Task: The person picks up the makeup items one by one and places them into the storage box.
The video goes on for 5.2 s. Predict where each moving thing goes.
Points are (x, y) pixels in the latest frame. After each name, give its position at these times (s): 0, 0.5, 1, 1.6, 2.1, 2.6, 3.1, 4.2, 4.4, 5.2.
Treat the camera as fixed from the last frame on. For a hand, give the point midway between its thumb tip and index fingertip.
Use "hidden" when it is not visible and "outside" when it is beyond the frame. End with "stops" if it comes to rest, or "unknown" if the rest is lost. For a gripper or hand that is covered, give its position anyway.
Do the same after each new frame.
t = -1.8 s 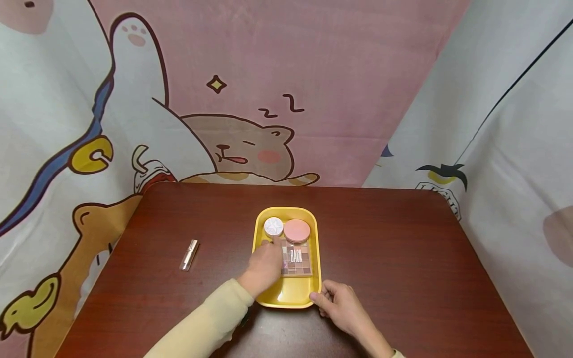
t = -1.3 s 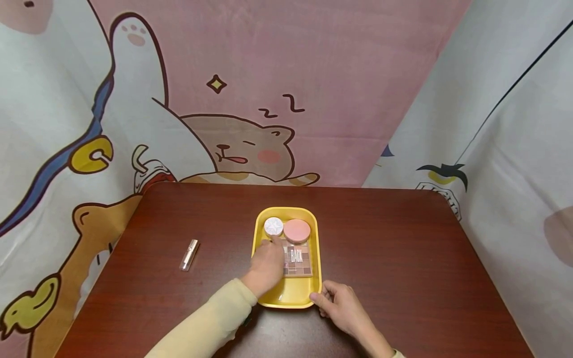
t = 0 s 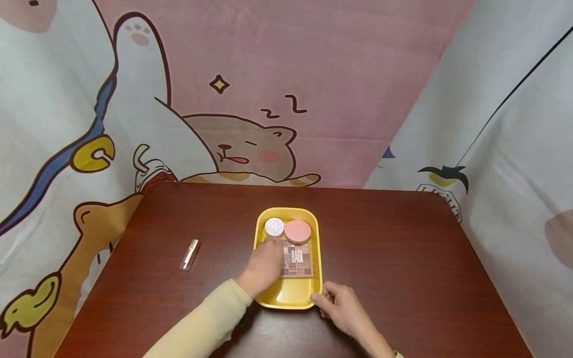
left hand: (282, 254) (289, 253) (286, 255) (271, 254) (255, 247) (242, 246) (230, 248) (206, 252) (203, 251) (199, 252)

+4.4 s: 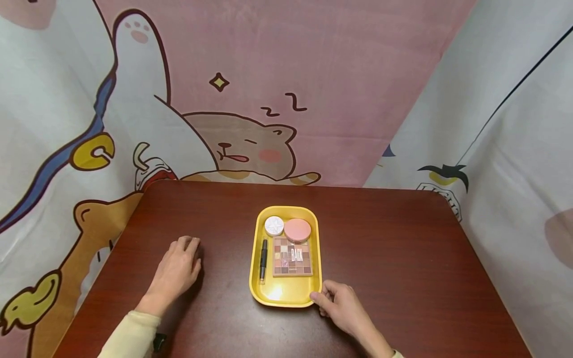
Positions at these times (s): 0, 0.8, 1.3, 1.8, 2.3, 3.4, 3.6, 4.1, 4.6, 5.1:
metallic lipstick tube: hidden (193, 249) (193, 249) (194, 253) (201, 249) (218, 244) (222, 243) (233, 242) (245, 244) (254, 246)
left hand: (203, 250) (199, 251) (197, 252) (196, 253) (203, 251) (219, 245) (222, 245) (234, 245) (246, 244) (257, 246)

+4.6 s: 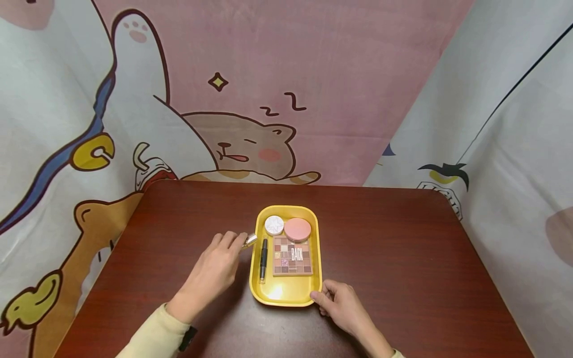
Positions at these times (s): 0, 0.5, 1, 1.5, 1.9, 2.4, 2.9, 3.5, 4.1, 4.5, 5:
metallic lipstick tube: (244, 244) (254, 246) (264, 249) (274, 253) (283, 259) (288, 267) (290, 277) (293, 281) stops
left hand: (246, 244) (256, 246) (265, 247) (275, 254) (281, 261) (285, 270) (289, 276) stops

